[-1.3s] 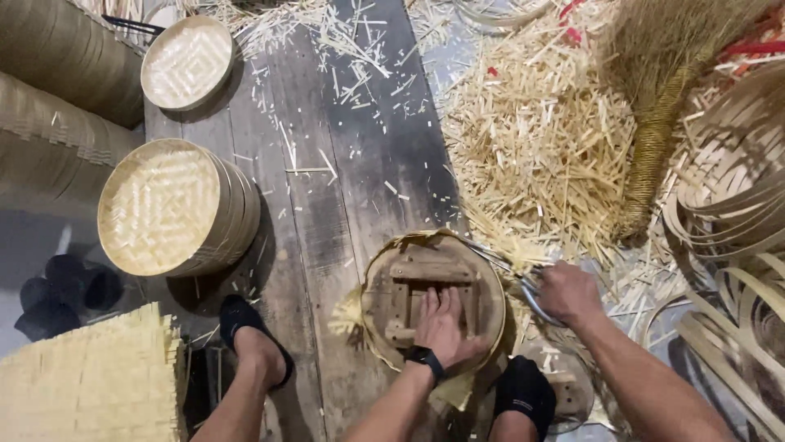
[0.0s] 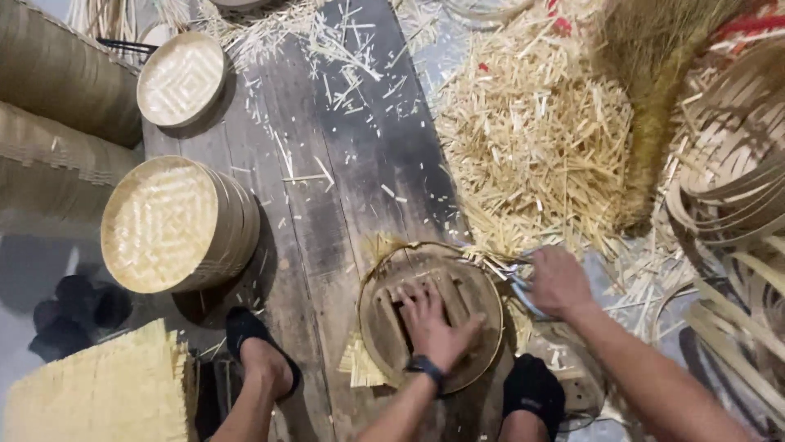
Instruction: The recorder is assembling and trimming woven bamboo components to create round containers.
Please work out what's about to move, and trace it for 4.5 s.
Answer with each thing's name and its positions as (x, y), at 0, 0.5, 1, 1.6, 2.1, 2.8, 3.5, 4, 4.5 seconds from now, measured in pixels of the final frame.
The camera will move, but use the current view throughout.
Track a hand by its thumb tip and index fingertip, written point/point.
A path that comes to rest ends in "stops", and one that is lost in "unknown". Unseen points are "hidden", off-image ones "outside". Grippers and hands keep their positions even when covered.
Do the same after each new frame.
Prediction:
metal scissors: (509, 276) (487, 267) (501, 267) (513, 268) (494, 265) (513, 270) (486, 261) (520, 242) (556, 237)
round wooden mold with handle: (429, 316) (428, 319) (429, 316) (425, 312) (433, 322) (430, 322) (433, 327) (431, 328) (440, 333)
round woven bamboo tray: (429, 318) (436, 320) (434, 317) (425, 314) (433, 324) (429, 323) (432, 329) (430, 329) (442, 331)
left hand: (480, 321)/(427, 278) (461, 345)/(443, 278) (441, 365)/(451, 304) (474, 334)/(431, 289) (468, 355)/(447, 298) (437, 376)/(453, 326) (429, 359)/(454, 337) (431, 373)/(452, 338) (448, 259)/(441, 260)
right hand: (518, 282)/(540, 265) (506, 279)/(520, 267) (508, 276)/(522, 269) (527, 279)/(544, 268) (509, 278)/(522, 255) (528, 273)/(537, 266) (495, 275)/(510, 253) (525, 260)/(540, 254) (496, 311)/(502, 314)

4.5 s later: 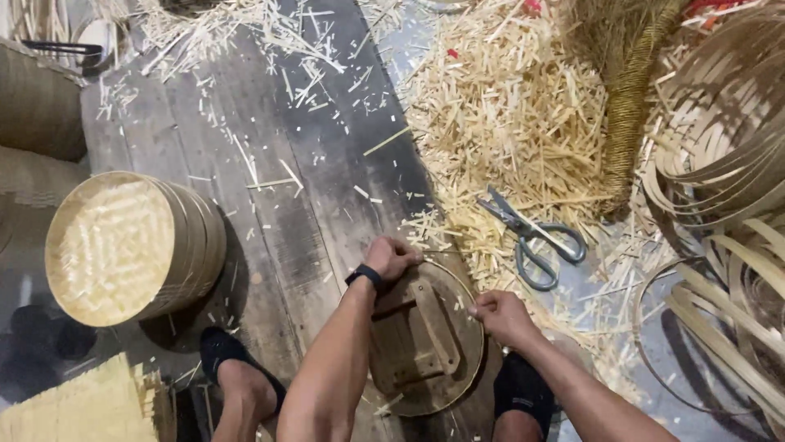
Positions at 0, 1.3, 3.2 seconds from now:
round wooden mold with handle: (417, 336) (413, 301) (425, 294)
round woven bamboo tray: (417, 339) (409, 312) (196, 45)
left hand: (420, 260)/(413, 261) (394, 381)/(393, 380) (265, 312)/(241, 275)
right hand: (472, 309)/(478, 311) (482, 317)/(487, 319) (480, 292)/(449, 288)

